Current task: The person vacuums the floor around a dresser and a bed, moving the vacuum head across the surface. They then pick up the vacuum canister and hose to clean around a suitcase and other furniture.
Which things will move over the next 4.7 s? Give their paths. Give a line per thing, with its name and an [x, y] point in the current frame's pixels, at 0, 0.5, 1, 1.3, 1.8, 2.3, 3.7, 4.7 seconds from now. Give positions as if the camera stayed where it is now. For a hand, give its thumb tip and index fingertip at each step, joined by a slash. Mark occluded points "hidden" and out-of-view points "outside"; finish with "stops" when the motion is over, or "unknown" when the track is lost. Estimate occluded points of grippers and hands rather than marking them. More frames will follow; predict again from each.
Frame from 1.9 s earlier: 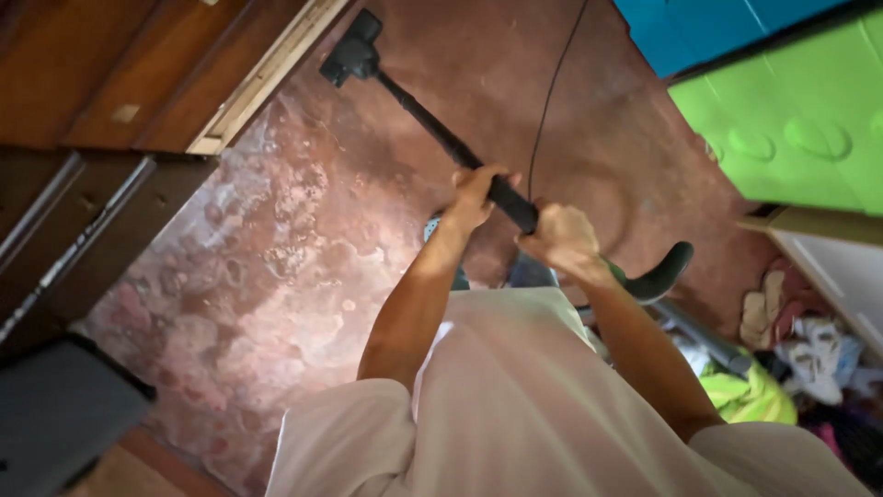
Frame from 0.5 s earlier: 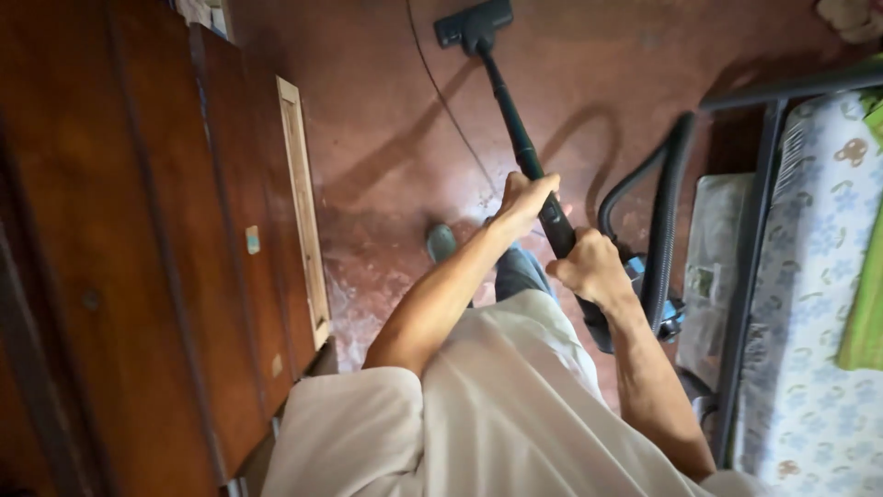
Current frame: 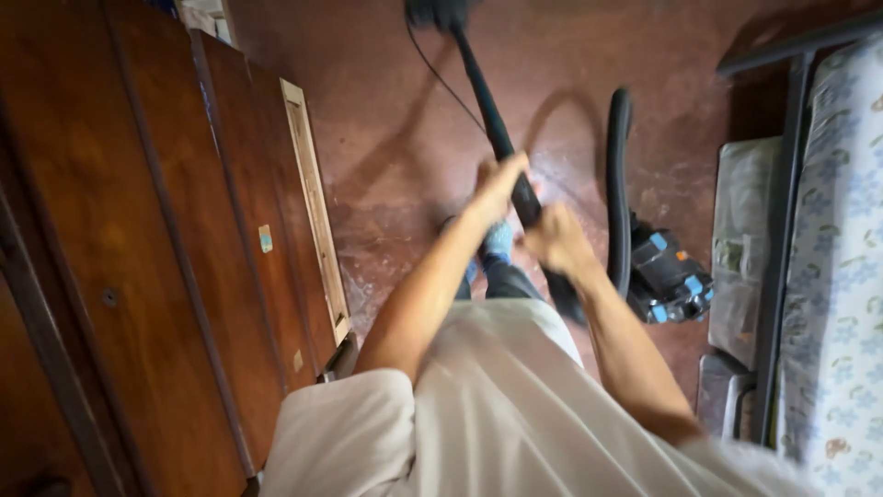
black vacuum wand with floor head and hose: [497, 131] [446, 107] [462, 157] [461, 98] [482, 125] [563, 270] [614, 201] [663, 184]
left hand: [527, 157]/[525, 170] [475, 141]/[460, 124] [490, 224]/[478, 193] [480, 133]/[471, 119] [499, 147]/[491, 140] [584, 315]/[569, 300] [621, 232]/[612, 230] [676, 218]/[642, 205]
right hand: [523, 237]/[539, 229] [444, 212]/[464, 218] [459, 271]/[469, 295] [448, 179]/[454, 209] [477, 206]/[506, 222] [577, 391]/[599, 400] [629, 306]/[656, 303] [674, 280]/[670, 296]

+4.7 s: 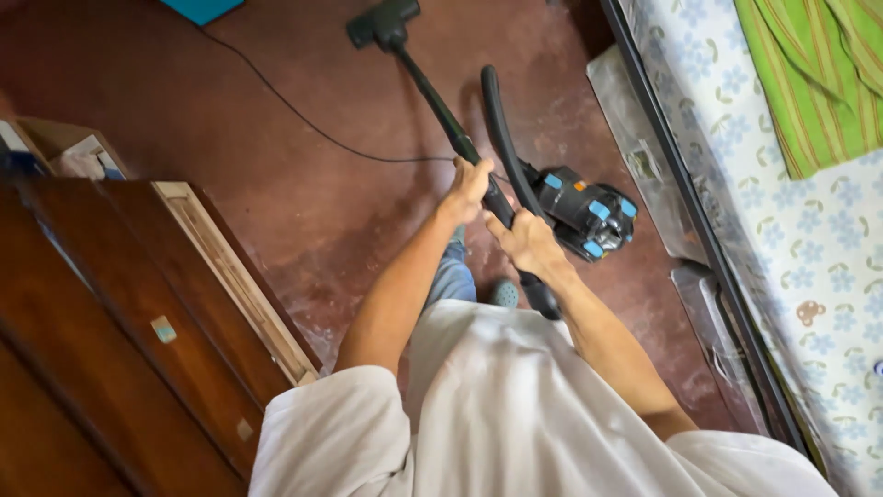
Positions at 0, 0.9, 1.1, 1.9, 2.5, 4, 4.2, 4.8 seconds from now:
black vacuum wand with floor head and hose: [455, 134] [491, 134] [539, 186] [601, 194] [512, 17] [692, 183] [653, 115] outside
left hand: [492, 158]/[474, 158] [525, 161]/[527, 160] [574, 209]/[577, 205] [622, 201]/[620, 196] [545, 36]/[510, 29] [737, 224]/[688, 207] [684, 154]/[641, 140] outside
right hand: [487, 218]/[508, 234] [548, 232]/[537, 216] [585, 272]/[611, 265] [652, 300]/[655, 295] [535, 77]/[551, 89] [737, 273]/[743, 300] [691, 192]/[697, 222] [603, 26]/[635, 31]

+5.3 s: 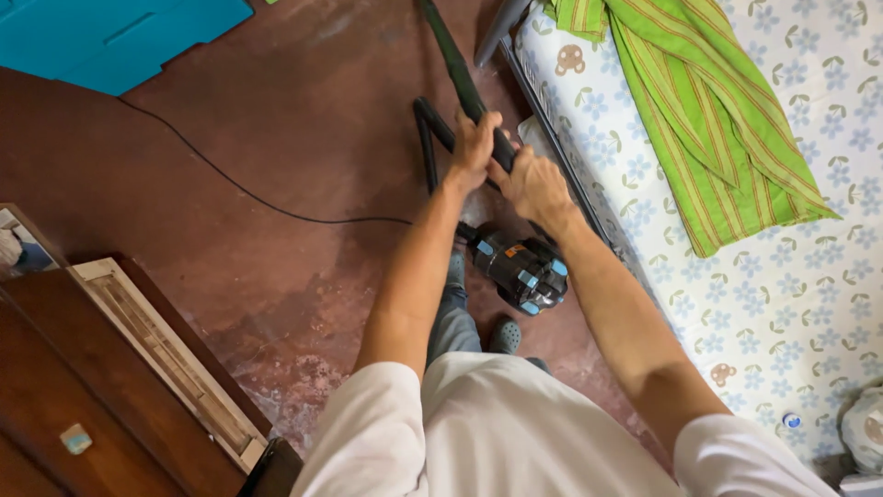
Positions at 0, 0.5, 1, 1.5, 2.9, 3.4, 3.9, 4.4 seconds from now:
black vacuum wand with floor head and hose: [466, 91] [527, 199] [609, 329] [609, 300] [549, 272] [501, 174] [542, 213] [560, 263]
left hand: [498, 114]/[484, 101] [563, 224]/[528, 206] [662, 377]/[623, 344] [642, 330]/[610, 299] [590, 295]/[563, 276] [529, 186]/[498, 172] [519, 250]/[525, 246] [546, 277]/[541, 272]
right hand: [499, 170]/[513, 152] [555, 277]/[567, 282] [661, 419]/[631, 395] [634, 384]/[650, 383] [590, 355]/[617, 329] [524, 230]/[555, 222] [539, 235]/[564, 234] [564, 296]/[581, 291]

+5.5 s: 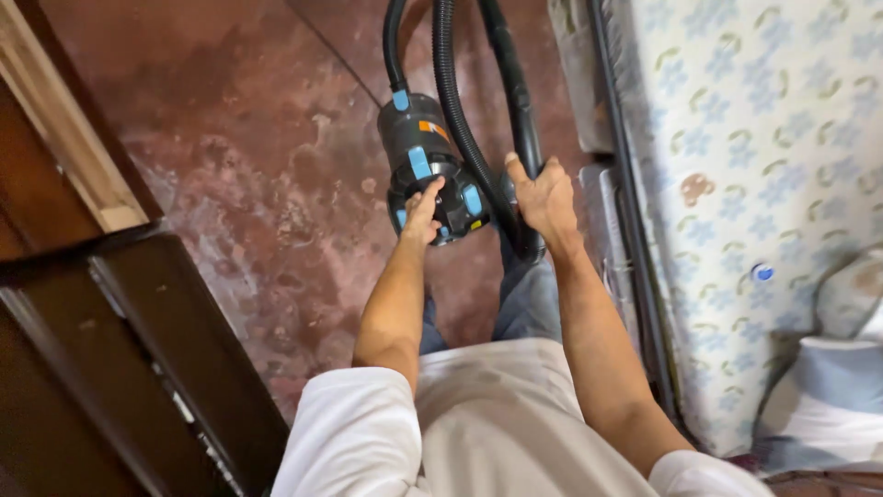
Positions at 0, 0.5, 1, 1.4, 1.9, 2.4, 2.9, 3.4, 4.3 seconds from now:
black vacuum wand with floor head and hose: [517, 104] [434, 159] [316, 196] [314, 198] [421, 184] [555, 241] [510, 121] [561, 159] outside
black and blue vacuum canister: [430, 163] [348, 206] [283, 235] [261, 238] [272, 256] stops
left hand: [441, 179]/[424, 189] [355, 219]/[354, 226] [289, 238]/[292, 249] [260, 248]/[269, 254] [415, 194]/[415, 175] [611, 311]/[605, 316] [550, 172]/[534, 174] [611, 221]/[585, 216] [528, 20]/[527, 42]
right hand: [508, 159]/[532, 180] [419, 193]/[442, 208] [299, 204]/[306, 229] [305, 211]/[312, 233] [412, 211]/[449, 234] [563, 348]/[603, 345] [513, 220]/[557, 230] [580, 282]/[617, 280] outside

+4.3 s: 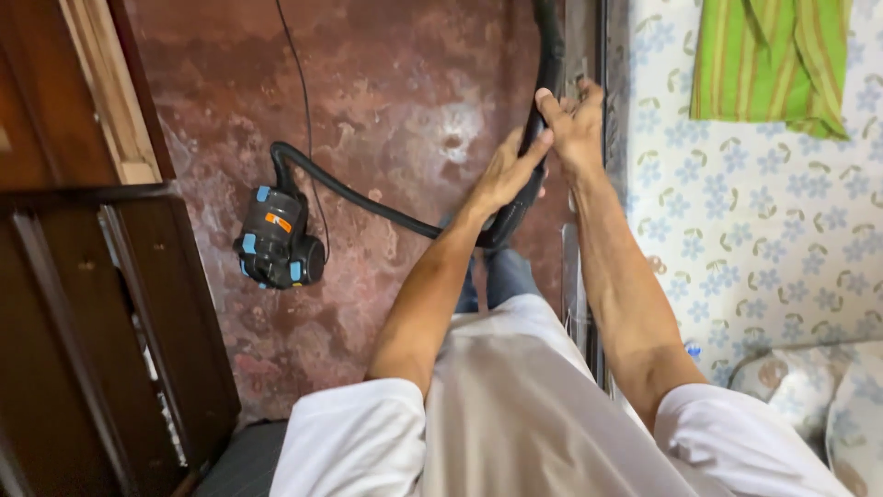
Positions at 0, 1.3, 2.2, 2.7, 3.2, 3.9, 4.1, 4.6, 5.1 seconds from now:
black vacuum wand with floor head and hose: [549, 69] [426, 318] [436, 45] [410, 98] [383, 279] [369, 117] [359, 18] outside outside
left hand: [550, 133]/[545, 140] [461, 432]/[432, 377] [475, 140]/[443, 97] [436, 201]/[408, 156] [407, 380]/[378, 335] [407, 278]/[365, 216] [403, 174]/[363, 136] outside outside
right hand: [547, 94]/[579, 84] [432, 335]/[436, 340] [442, 90]/[444, 95] [411, 145]/[413, 151] [388, 302]/[392, 308] [386, 150]/[394, 133] [370, 63]/[379, 49] outside outside

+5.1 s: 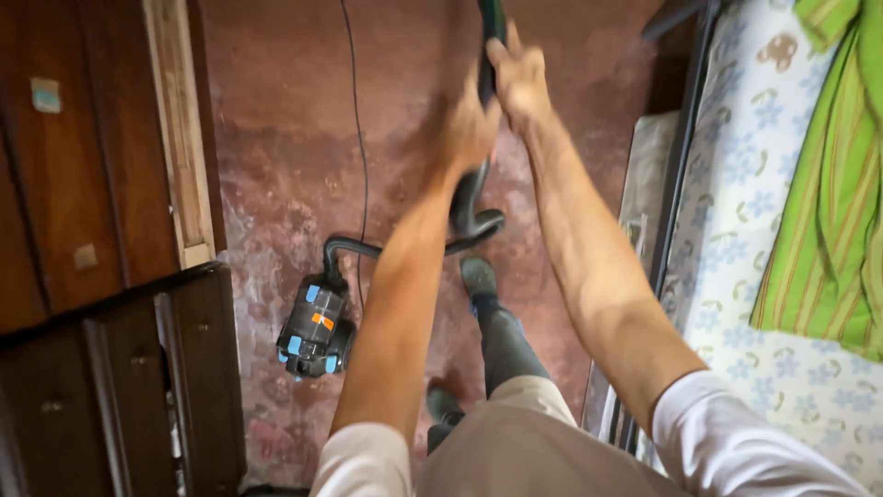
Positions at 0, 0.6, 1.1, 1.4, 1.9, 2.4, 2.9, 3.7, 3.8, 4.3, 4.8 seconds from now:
black vacuum wand with floor head and hose: [493, 28] [435, 298] [411, 478] [402, 412] [391, 164] outside [410, 1] [341, 355] [337, 384] [359, 455] outside
left hand: [501, 77]/[482, 39] [450, 414]/[426, 366] outside outside/[406, 475] [423, 269]/[410, 251] [428, 76]/[411, 70] [435, 104]/[409, 86] [356, 469]/[348, 439] outside/[343, 470] outside outside
right hand: [497, 45]/[498, 39] [430, 301]/[451, 268] [416, 470]/[436, 429] [404, 419]/[414, 383] [395, 200]/[409, 168] [400, 19]/outside [413, 34]/[427, 11] [344, 378]/[358, 338] [344, 404]/[366, 363] [366, 460]/[384, 416] outside

